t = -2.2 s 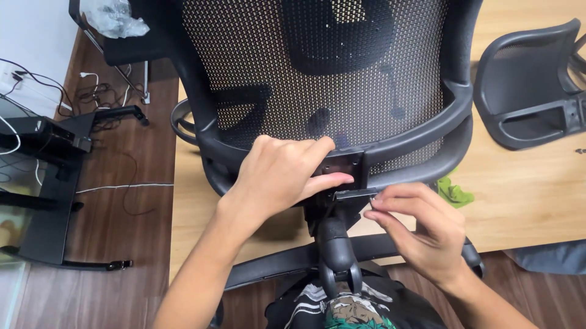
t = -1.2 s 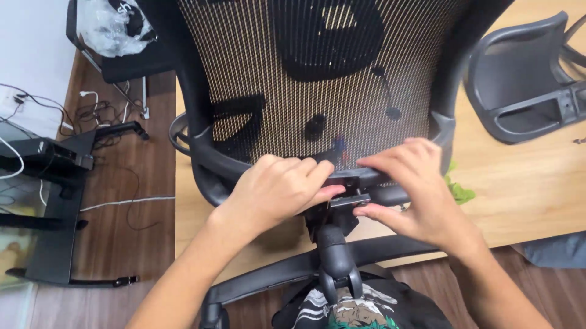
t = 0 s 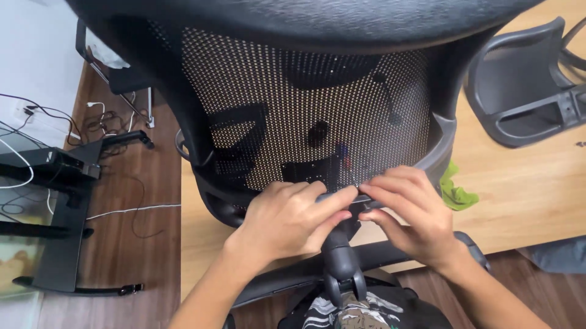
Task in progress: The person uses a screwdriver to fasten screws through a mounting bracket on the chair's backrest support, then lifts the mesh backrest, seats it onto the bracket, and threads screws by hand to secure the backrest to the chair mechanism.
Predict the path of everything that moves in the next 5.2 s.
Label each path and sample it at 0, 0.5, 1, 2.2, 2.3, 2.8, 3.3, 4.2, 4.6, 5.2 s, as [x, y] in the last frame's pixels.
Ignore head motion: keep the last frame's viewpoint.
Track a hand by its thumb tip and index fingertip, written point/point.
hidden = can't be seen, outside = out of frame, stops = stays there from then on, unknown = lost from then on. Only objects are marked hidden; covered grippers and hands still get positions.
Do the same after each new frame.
black mesh chair backrest: [309, 78] [309, 74] [305, 58] [283, 3] outside [263, 2] outside outside [278, 8] [286, 26]
small dark screw: [366, 207] [357, 190] [355, 165] [343, 120] [339, 113] [318, 92] [344, 133] stops
left hand: [346, 216]/[353, 189] [343, 196]/[345, 169] [338, 177]/[344, 147] [334, 146]/[325, 111] [331, 138]/[321, 102] [317, 118]/[307, 83] [319, 120]/[316, 87] [321, 131]/[309, 97] [328, 150]/[313, 113] [338, 172]/[322, 143]
right hand: [360, 217]/[368, 189] [358, 196]/[369, 183] [357, 172]/[364, 160] [345, 136]/[347, 118] [341, 127]/[343, 112] [328, 111]/[324, 86] [330, 122]/[322, 98] [331, 115]/[330, 94] [339, 139]/[340, 124] [350, 184]/[347, 140]

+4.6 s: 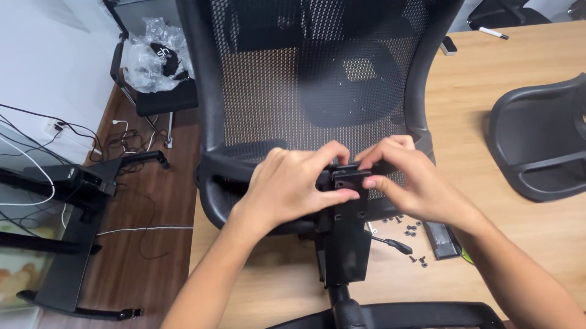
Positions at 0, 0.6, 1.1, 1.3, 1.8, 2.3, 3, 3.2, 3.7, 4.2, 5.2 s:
black mesh chair backrest: [313, 59] [320, 77] [325, 78] [325, 74] [311, 76] [320, 70] [320, 69] [328, 72] [324, 73] [326, 59] [318, 56]
small dark screw: [383, 200] [383, 200] [383, 200] [383, 200] [383, 200] [383, 200] [369, 204] [374, 211] [377, 221] [370, 207] [358, 183]
left hand: [354, 198]/[340, 160] [365, 225]/[349, 192] [364, 211]/[347, 183] [363, 204]/[350, 176] [353, 205]/[344, 179] [353, 201]/[354, 186] [362, 205]/[356, 188] [368, 211]/[364, 186] [361, 216]/[362, 197] [359, 195]/[359, 174] [353, 184]/[354, 161]
right hand: [365, 186]/[366, 170] [375, 235]/[374, 190] [363, 228]/[378, 199] [358, 219]/[361, 184] [352, 218]/[355, 179] [353, 217]/[356, 177] [364, 203]/[369, 188] [369, 205]/[374, 193] [374, 217]/[385, 211] [365, 182]/[376, 182] [364, 176]/[366, 167]

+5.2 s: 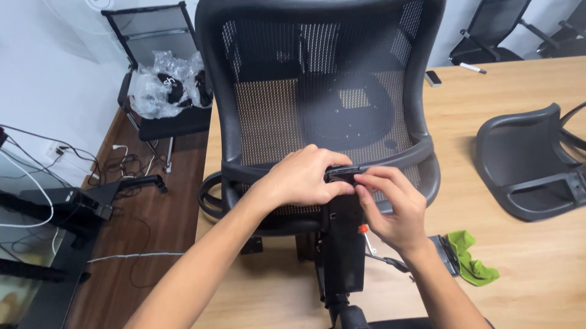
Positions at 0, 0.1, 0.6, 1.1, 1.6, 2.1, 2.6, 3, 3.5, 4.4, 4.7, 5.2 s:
black mesh chair backrest: [319, 80] [320, 79] [319, 77] [317, 76] [316, 75] [316, 77] [311, 78] [315, 79] [318, 82] [310, 103] [310, 109] [309, 102]
small dark screw: [355, 184] [355, 181] [358, 177] [355, 173] [353, 171] [351, 170] [350, 169] [351, 169] [344, 167] stops
left hand: [351, 191]/[351, 172] [350, 190]/[349, 172] [350, 190]/[349, 174] [348, 185]/[347, 169] [345, 183]/[347, 165] [346, 183]/[345, 165] [342, 179]/[342, 167] [343, 180]/[344, 167] [344, 181]/[346, 165] [332, 177]/[334, 162] stops
right hand: [360, 184]/[362, 174] [358, 184]/[360, 174] [351, 182]/[363, 176] [353, 180]/[360, 167] [354, 178]/[352, 165] [355, 180]/[352, 162] [350, 175]/[360, 169] [349, 176]/[361, 172] [354, 181]/[364, 173] [394, 244]/[387, 241] [404, 270]/[405, 267] [410, 286]/[407, 281]

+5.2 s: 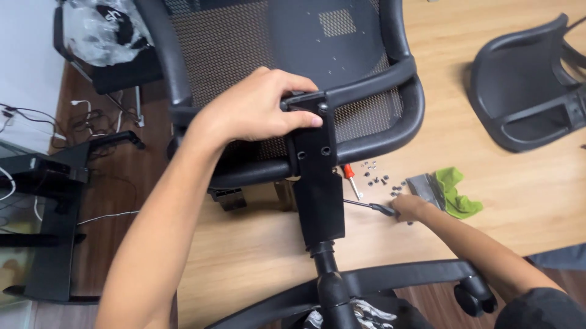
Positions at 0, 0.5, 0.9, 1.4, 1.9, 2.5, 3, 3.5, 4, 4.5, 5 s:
black mesh chair backrest: [275, 20] [276, 12] [276, 10] outside outside outside outside outside outside stops
small dark screw: hidden hidden hidden hidden hidden [369, 139] [312, 115] [302, 115] stops
left hand: [314, 123]/[317, 100] [315, 122]/[317, 102] [314, 121]/[315, 101] [318, 127]/[319, 106] [319, 129]/[319, 106] [322, 120]/[320, 98] [320, 119]/[319, 99] [325, 127]/[312, 110] [320, 131]/[311, 108] [320, 126]/[315, 103] [318, 125]/[312, 105]
right hand: [400, 219]/[397, 214] [388, 192]/[393, 191] [357, 181]/[358, 174] [355, 182]/[358, 182] [376, 169]/[371, 152] [378, 151]/[370, 139] [320, 122]/[320, 109] [310, 120]/[311, 107] [309, 121]/[309, 104] [312, 120]/[306, 103] [305, 116]/[308, 103]

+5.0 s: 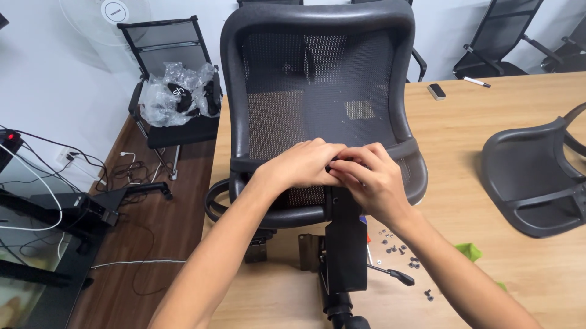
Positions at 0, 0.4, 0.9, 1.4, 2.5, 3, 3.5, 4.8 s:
right hand: [334, 171]/[337, 161] [334, 172]/[346, 161] [334, 170]/[340, 162] [339, 169]/[349, 163] [338, 173]/[340, 162] [332, 174]/[341, 163] [332, 178]/[350, 171] [333, 177]/[349, 169]

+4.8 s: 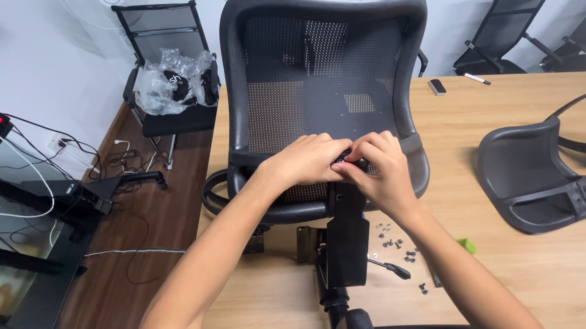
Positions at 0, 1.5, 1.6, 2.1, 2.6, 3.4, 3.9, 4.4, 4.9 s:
small dark screw: [340, 160] [355, 198] [356, 198] [354, 195] [354, 197] stops
right hand: [336, 169]/[353, 161] [362, 202]/[359, 198] [361, 202]/[360, 195] [358, 199]/[357, 190] [365, 206]/[358, 191] [353, 202]/[365, 196] [347, 193]/[365, 202] [363, 196]/[372, 193] [352, 201]/[365, 200]

